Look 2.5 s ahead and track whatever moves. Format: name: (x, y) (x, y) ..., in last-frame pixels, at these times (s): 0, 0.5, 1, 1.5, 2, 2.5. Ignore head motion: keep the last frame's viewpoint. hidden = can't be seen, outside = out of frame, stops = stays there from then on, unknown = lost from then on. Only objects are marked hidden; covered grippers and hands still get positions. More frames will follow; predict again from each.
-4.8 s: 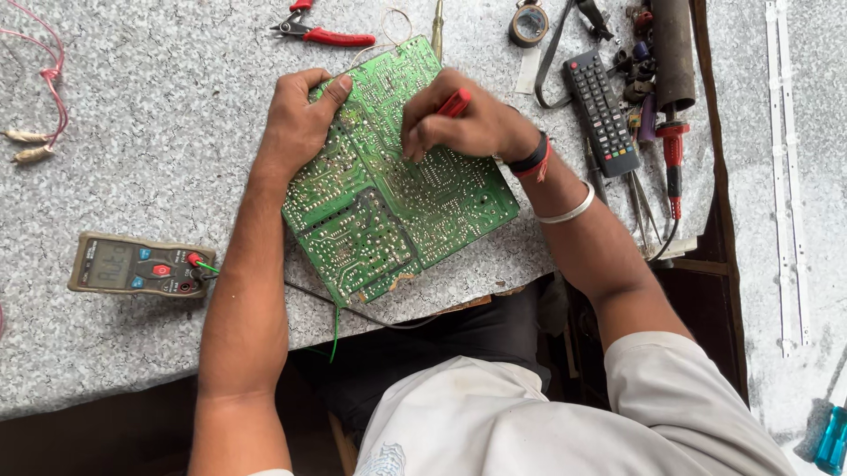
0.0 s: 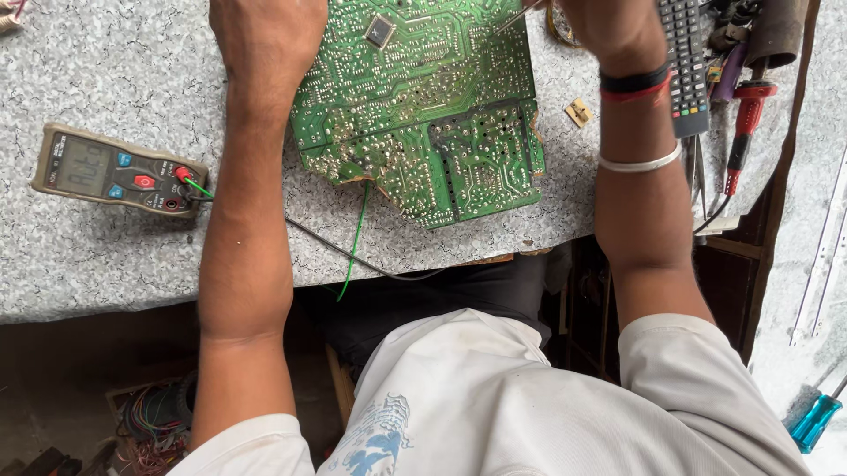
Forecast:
red-handled screwdriver: hidden (483, 27) (522, 18) stops

